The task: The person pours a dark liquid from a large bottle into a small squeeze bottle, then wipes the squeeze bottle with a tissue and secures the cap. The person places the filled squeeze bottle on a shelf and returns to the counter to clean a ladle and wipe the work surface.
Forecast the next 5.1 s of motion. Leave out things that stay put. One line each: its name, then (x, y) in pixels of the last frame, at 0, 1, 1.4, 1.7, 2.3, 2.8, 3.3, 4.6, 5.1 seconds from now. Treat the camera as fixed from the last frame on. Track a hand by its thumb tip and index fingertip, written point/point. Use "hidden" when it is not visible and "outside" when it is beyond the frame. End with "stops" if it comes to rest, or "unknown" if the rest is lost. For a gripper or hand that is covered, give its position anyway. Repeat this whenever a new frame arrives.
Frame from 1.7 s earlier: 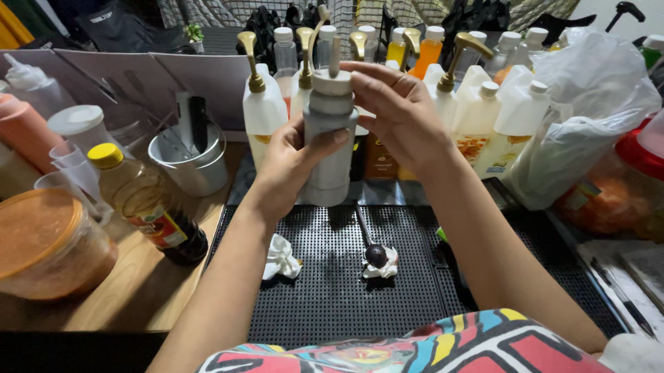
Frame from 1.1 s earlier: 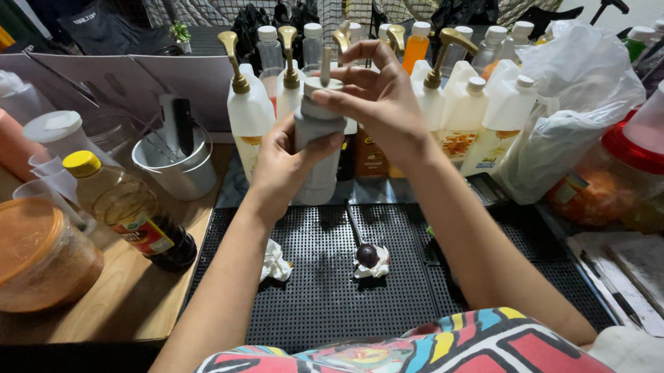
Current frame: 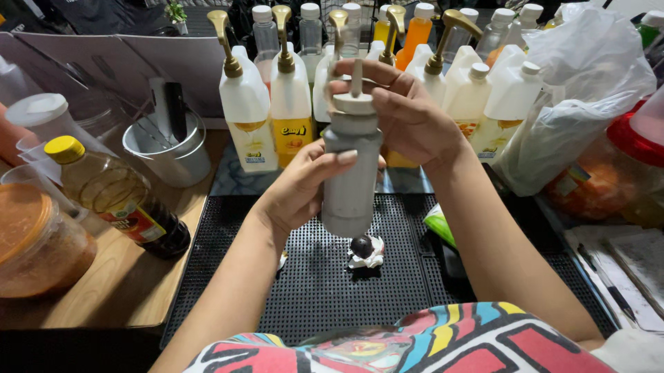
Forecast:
grey squeeze bottle: (351, 174) (347, 183) (340, 182) (335, 170) (342, 191) (343, 177) (329, 177) (303, 235) (260, 260)
white nozzle cap: (354, 102) (354, 107) (346, 123) (344, 125) (355, 127) (356, 132) (336, 146) (312, 192) (257, 223)
left hand: (351, 156)/(369, 148) (360, 163)/(370, 156) (367, 172)/(357, 152) (362, 172)/(342, 141) (364, 188)/(372, 171) (372, 182)/(356, 143) (360, 174)/(331, 151) (335, 238)/(323, 212) (292, 266)/(271, 238)
right hand: (380, 94)/(342, 61) (369, 107)/(326, 82) (345, 126)/(331, 98) (333, 128)/(333, 96) (321, 137)/(320, 102) (325, 126)/(329, 115) (300, 138)/(325, 129) (323, 166)/(306, 160) (266, 195)/(257, 185)

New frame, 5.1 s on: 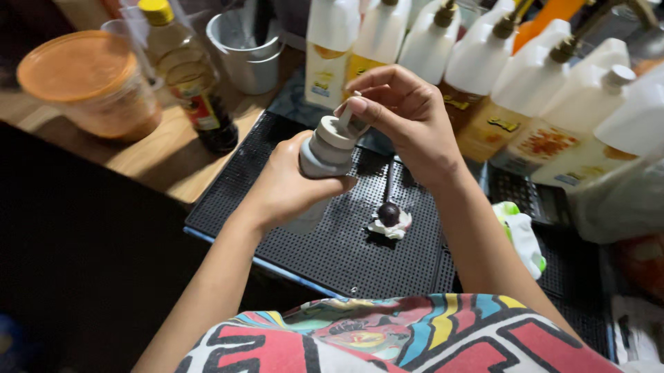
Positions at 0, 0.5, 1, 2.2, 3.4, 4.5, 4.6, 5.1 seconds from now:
grey squeeze bottle: (322, 171) (201, 189) outside outside outside outside outside outside
white nozzle cap: (336, 131) (187, 164) outside outside outside outside outside outside
left hand: (352, 186)/(336, 154) (231, 204)/(208, 180) outside outside outside outside outside outside
right hand: (356, 103)/(348, 90) (194, 136)/(190, 132) outside outside outside outside outside outside

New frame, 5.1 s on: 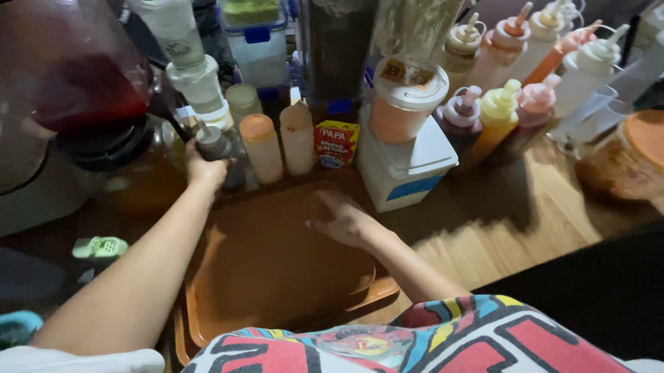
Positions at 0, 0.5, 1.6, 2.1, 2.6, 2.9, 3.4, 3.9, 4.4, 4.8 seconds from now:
grey squeeze bottle: (220, 157) (231, 131) hidden hidden hidden hidden hidden hidden hidden hidden
white nozzle cap: (209, 136) (223, 108) hidden hidden hidden hidden hidden hidden hidden hidden
orange-topped seasoning shaker: (261, 148) (261, 148) (230, 140) (224, 137) (193, 136) stops
pale peach seasoning shaker: (297, 138) (297, 138) (304, 133) (273, 135) (245, 125) stops
BBQ powder tub: (405, 98) (405, 98) (405, 98) (405, 98) (405, 98) (405, 98) (388, 99) (320, 116) (93, 20) outside
left hand: (233, 159)/(199, 136) (241, 139)/(210, 115) (247, 145)/(214, 122) (238, 144)/(209, 118) (237, 152)/(191, 135) (262, 163)/(228, 141) (297, 164)/(278, 139) (309, 182)/(268, 121) (117, 65)/(45, 15) outside
right hand: (309, 225)/(311, 195) (317, 173)/(331, 147) (279, 137)/(312, 122) (254, 142)/(277, 116) (296, 136)/(321, 122) (363, 119)/(427, 102) (362, 116)/(406, 79) (306, 143)/(329, 93) (72, 59)/(108, 1) outside

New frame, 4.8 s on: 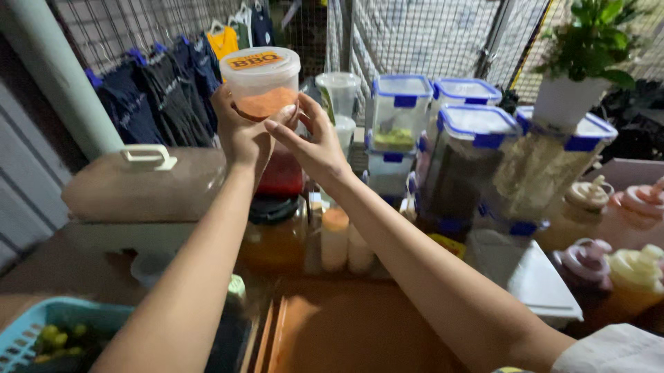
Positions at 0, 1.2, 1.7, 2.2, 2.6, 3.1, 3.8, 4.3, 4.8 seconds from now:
BBQ powder tub: (262, 83) (268, 60) hidden hidden hidden hidden hidden hidden hidden
left hand: (289, 107)/(238, 81) (282, 99)/(244, 92) (418, 277)/(418, 264) outside outside outside outside outside outside
right hand: (272, 127)/(294, 93) (298, 140)/(316, 126) (482, 288)/(467, 278) outside outside outside outside outside outside

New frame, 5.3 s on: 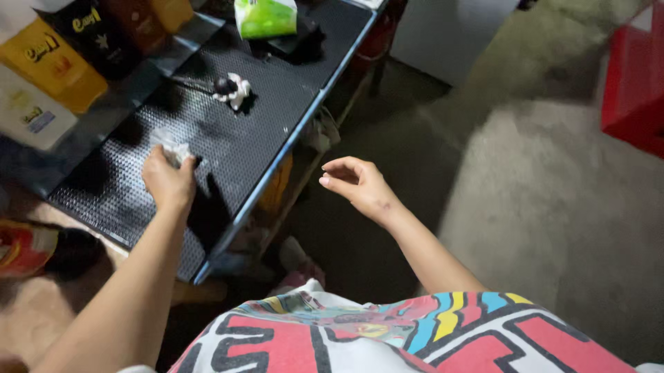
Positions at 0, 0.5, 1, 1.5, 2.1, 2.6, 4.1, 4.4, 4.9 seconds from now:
crumpled white tissue: (172, 148) (171, 128) (144, 108) outside outside outside outside outside outside
left hand: (193, 158)/(170, 157) (179, 149)/(170, 141) (154, 130)/(144, 126) outside outside outside (201, 16)/(195, 20) (174, 10)/(176, 5) (169, 42)/(170, 33)
right hand: (324, 181)/(324, 172) (275, 103)/(284, 90) (203, 32)/(203, 18) outside outside outside (213, 13)/(208, 0) (228, 1)/outside outside

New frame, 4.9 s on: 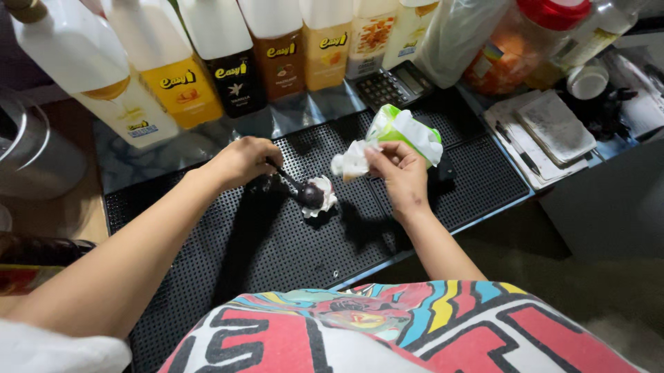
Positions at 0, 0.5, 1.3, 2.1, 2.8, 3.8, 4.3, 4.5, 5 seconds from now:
crumpled white tissue: (353, 161) (334, 174) (314, 175) (305, 178) (313, 170) (320, 154) (308, 155) (316, 146) (323, 127)
small black ladle: (298, 186) (291, 199) (288, 209) (279, 216) (291, 201) (285, 174) (287, 173) (286, 182) (273, 192)
left hand: (272, 173)/(278, 164) (259, 197)/(260, 194) (272, 228)/(274, 225) (273, 227)/(275, 224) (278, 224)/(281, 222) (275, 196)/(281, 193) (282, 190)/(294, 190) (279, 196)/(286, 198) (266, 207)/(277, 204)
right hand: (370, 151)/(373, 148) (349, 185)/(350, 181) (317, 200)/(319, 190) (296, 190)/(309, 174) (308, 174)/(321, 169) (330, 156)/(322, 150) (310, 162)/(305, 149) (318, 154)/(314, 141) (325, 138)/(324, 125)

